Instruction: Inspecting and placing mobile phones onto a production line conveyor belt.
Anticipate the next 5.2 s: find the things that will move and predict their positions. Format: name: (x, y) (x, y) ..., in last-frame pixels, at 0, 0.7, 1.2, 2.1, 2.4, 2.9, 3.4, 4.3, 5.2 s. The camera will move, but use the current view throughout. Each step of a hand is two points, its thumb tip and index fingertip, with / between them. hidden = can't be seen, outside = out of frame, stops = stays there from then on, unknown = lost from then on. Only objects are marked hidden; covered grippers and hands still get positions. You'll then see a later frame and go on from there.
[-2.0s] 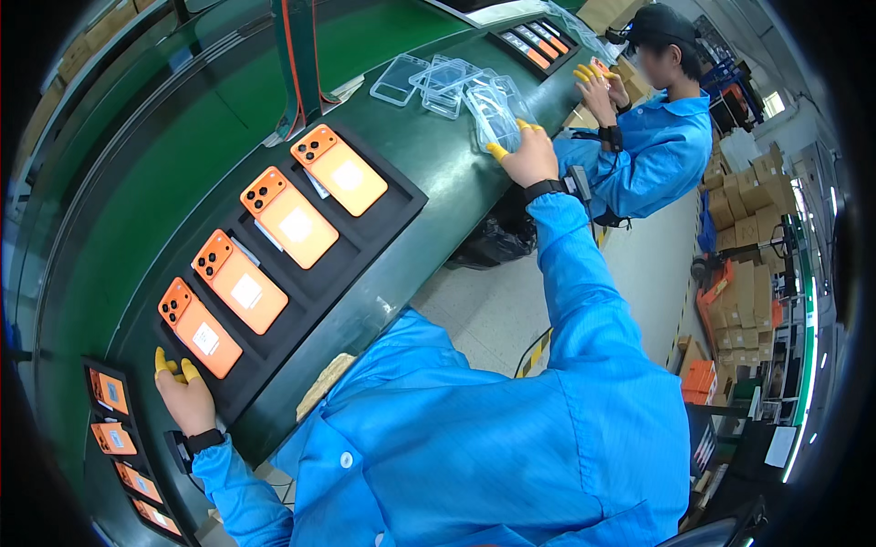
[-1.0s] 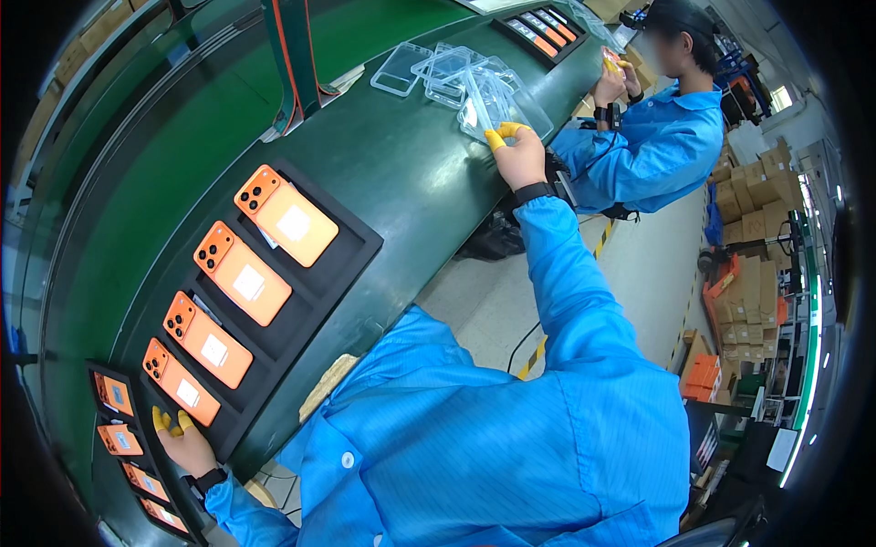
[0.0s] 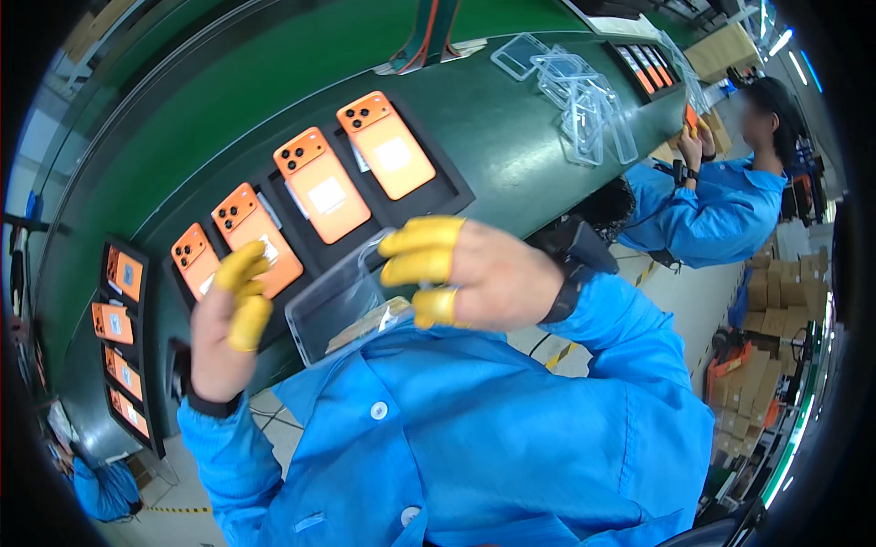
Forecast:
clear phone case: (350, 298) (271, 292) (275, 286) (302, 286) (304, 266) (307, 280) (307, 283) (313, 290) (318, 293)
orange smartphone: (386, 145) (379, 139) (381, 143) (420, 120) (348, 216) (318, 290) (323, 294) hidden (329, 300)
left hand: (262, 297)/(256, 252) (248, 307)/(264, 288) (252, 300)/(265, 276) (276, 302)/(292, 278) (284, 289)/(294, 262) (309, 305)/(308, 282) (314, 312)/(310, 287) (314, 318)/(315, 290) (324, 330)/(321, 293)
right hand: (437, 316)/(428, 301) (382, 177)/(402, 150) (393, 181)/(411, 151) (448, 125)/(451, 109) (397, 205)/(382, 189) (368, 276)/(350, 264) (370, 281)/(353, 268) unknown

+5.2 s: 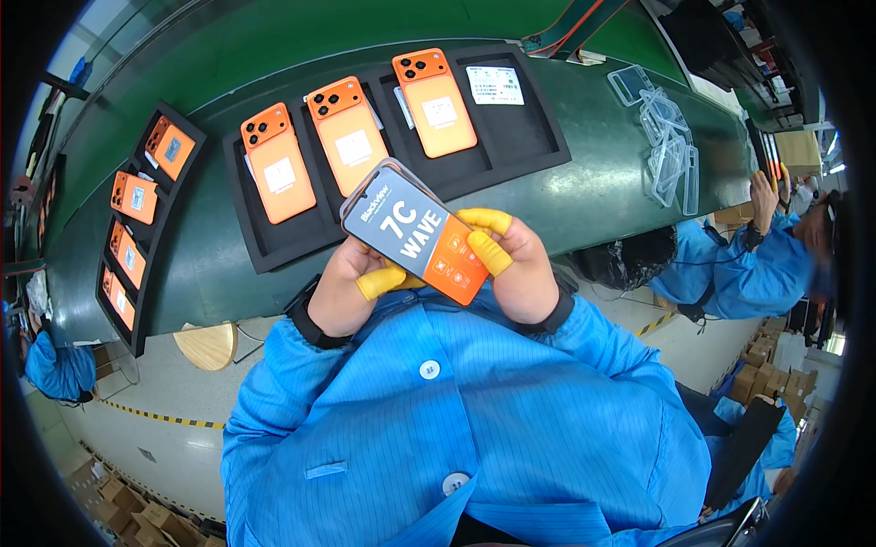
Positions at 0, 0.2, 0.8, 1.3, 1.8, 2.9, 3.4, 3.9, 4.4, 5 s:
clear phone case: (407, 224) (407, 229) (417, 242) (422, 241) (405, 236) (394, 240) (393, 237) (393, 225) stops
orange smartphone: (416, 235) (415, 238) (424, 249) (426, 245) (405, 237) (394, 241) (393, 237) (393, 225) stops
left hand: (400, 265)/(407, 226) (399, 268)/(407, 230) (400, 270)/(415, 246) (400, 265)/(420, 254) (403, 266)/(420, 250) (412, 279)/(419, 273) (410, 275)/(421, 263) (422, 268)/(429, 251) (411, 259)/(425, 241) (420, 262)/(435, 248)
right hand: (473, 237)/(458, 220) (473, 242)/(460, 223) (468, 261)/(458, 236) (469, 249)/(460, 250) (472, 252)/(467, 267) (461, 260)/(463, 281) (465, 255)/(467, 274) (442, 284)/(429, 265) (456, 277)/(441, 263) (450, 275)/(427, 281)

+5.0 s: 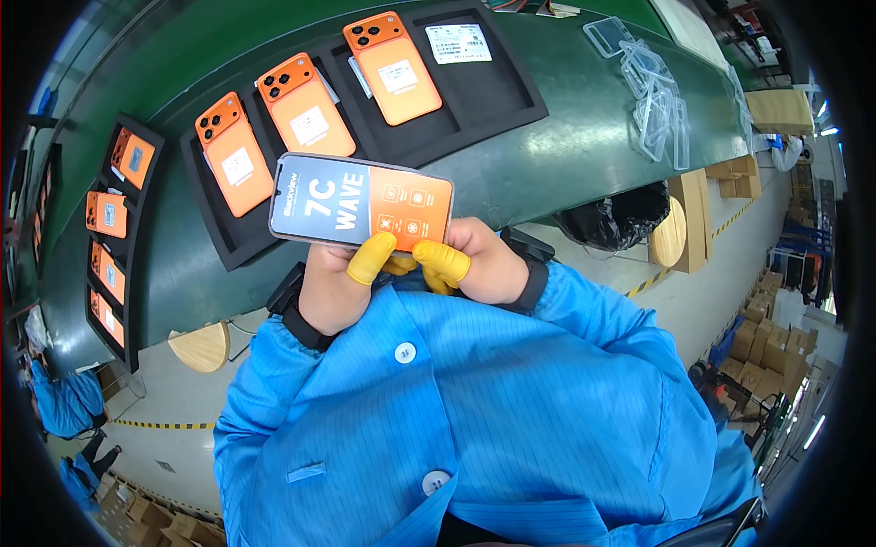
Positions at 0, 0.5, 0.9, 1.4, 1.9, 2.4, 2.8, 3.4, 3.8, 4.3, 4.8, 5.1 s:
clear phone case: (361, 202) (367, 202) (369, 203) (367, 205) (390, 211) (406, 213) (413, 210) (485, 93) (476, 68) stops
orange smartphone: (361, 202) (367, 202) (369, 203) (367, 205) (390, 211) (406, 213) (413, 210) (485, 93) (476, 68) stops
left hand: (389, 240)/(404, 223) (399, 240)/(411, 222) (402, 241)/(414, 225) (391, 236)/(405, 225) (298, 225)/(328, 210) (326, 219)/(349, 221) (354, 232)/(360, 202) (337, 214)/(350, 197) (332, 217)/(348, 206) (331, 218)/(347, 207) (324, 218)/(340, 206) (328, 222)/(341, 213)
right hand: (421, 251)/(399, 259) (428, 252)/(403, 256) (429, 248)/(407, 258) (433, 241)/(433, 268) (464, 245)/(461, 270) (479, 228)/(461, 231) (487, 224)/(468, 227) (548, 126)/(524, 137) (517, 111)/(502, 119) (533, 118)/(517, 119) (672, 159)/(683, 156) (685, 163)/(689, 162)

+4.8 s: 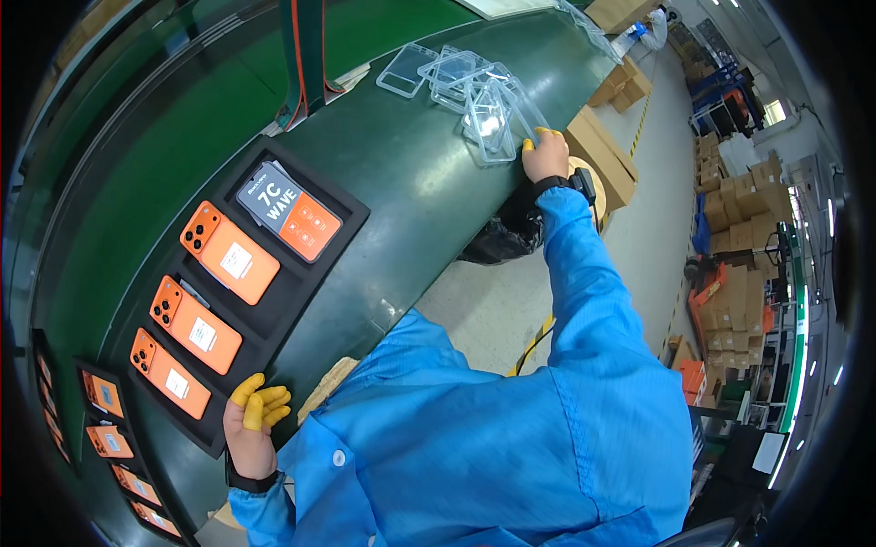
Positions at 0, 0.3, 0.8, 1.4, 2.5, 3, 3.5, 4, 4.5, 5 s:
clear phone case: (523, 112) (536, 99) (263, 359) (250, 412) (245, 395) (256, 401) (260, 407) (264, 409) (281, 415) (279, 408)
orange smartphone: (230, 253) (230, 253) (230, 253) (224, 253) (261, 389) (273, 397) (266, 411) (266, 413) (282, 418) (278, 410)
left hand: (252, 396)/(259, 379) (255, 400)/(263, 385) (239, 390)/(255, 365) (222, 440)/(240, 419) (230, 422)/(226, 394) (251, 433)/(240, 399) (259, 450)/(245, 410) (253, 437)/(250, 406) (267, 438)/(268, 409) (253, 429)/(262, 400)
right hand: (530, 140)/(540, 128) (544, 136)/(548, 131) (340, 371)/(330, 363) (241, 292)/(239, 258) (289, 350)/(270, 352) (298, 357)/(278, 361) (304, 367)/(285, 367) (300, 390)/(272, 371) (289, 392)/(279, 384) (284, 383)/(279, 379)

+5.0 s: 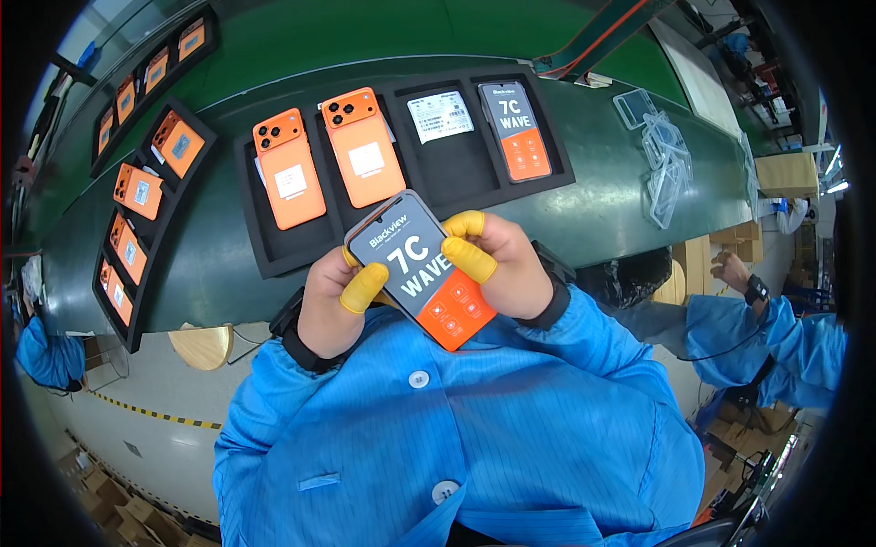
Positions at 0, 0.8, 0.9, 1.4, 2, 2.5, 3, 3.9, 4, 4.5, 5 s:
clear phone case: (419, 269) (402, 263) (402, 264) (402, 272) (400, 255) (412, 237) (414, 238) (420, 234) (419, 232) (419, 232) (430, 232)
orange smartphone: (420, 271) (402, 263) (402, 264) (402, 272) (400, 255) (412, 237) (414, 238) (420, 234) (419, 232) (419, 232) (430, 232)
left hand: (377, 270)/(396, 252) (342, 240)/(360, 222) (339, 239)/(359, 223) (324, 244)/(348, 238) (320, 244)/(342, 231) (331, 245)/(350, 228) (340, 250)/(355, 235) (349, 257)/(356, 237) (351, 256)/(359, 236) (357, 260)/(362, 238) (359, 263)/(371, 244)
right hand: (445, 250)/(437, 245) (463, 293)/(463, 306) (462, 293)/(464, 307) (459, 300)/(468, 310) (466, 273)/(458, 284) (475, 271)/(466, 287) (476, 274)/(466, 291) (476, 264)/(466, 280) (480, 260)/(467, 277) (485, 251)/(468, 271) (496, 243)/(484, 266)

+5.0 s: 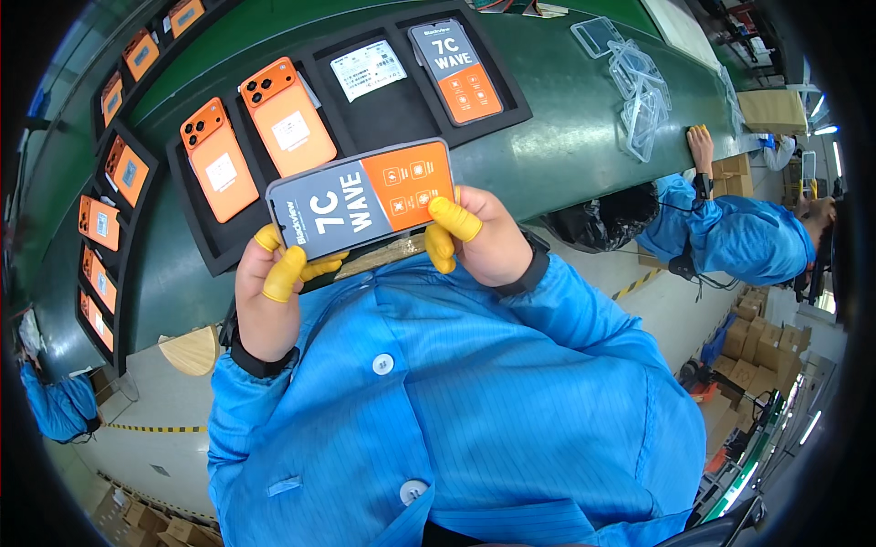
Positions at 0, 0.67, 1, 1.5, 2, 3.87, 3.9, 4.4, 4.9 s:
clear phone case: (361, 197) (400, 199) (403, 200) (410, 195) (419, 197) (400, 203) stops
orange smartphone: (361, 197) (400, 199) (403, 200) (410, 195) (419, 197) (400, 203) stops
left hand: (290, 245)/(302, 221) (342, 245)/(349, 228) (349, 248)/(357, 231) (353, 248)/(365, 239) (362, 250)/(375, 241) (374, 288)/(377, 274) (373, 288)/(378, 274) (351, 261)/(358, 251) (307, 252)/(325, 237)
right hand: (440, 197)/(432, 224) (391, 238)/(382, 247) (399, 236)/(388, 243) (392, 242)/(381, 239) (395, 247)/(379, 247) (404, 227)/(379, 244) (405, 227)/(379, 243) (458, 197)/(436, 195) (474, 186)/(456, 192)

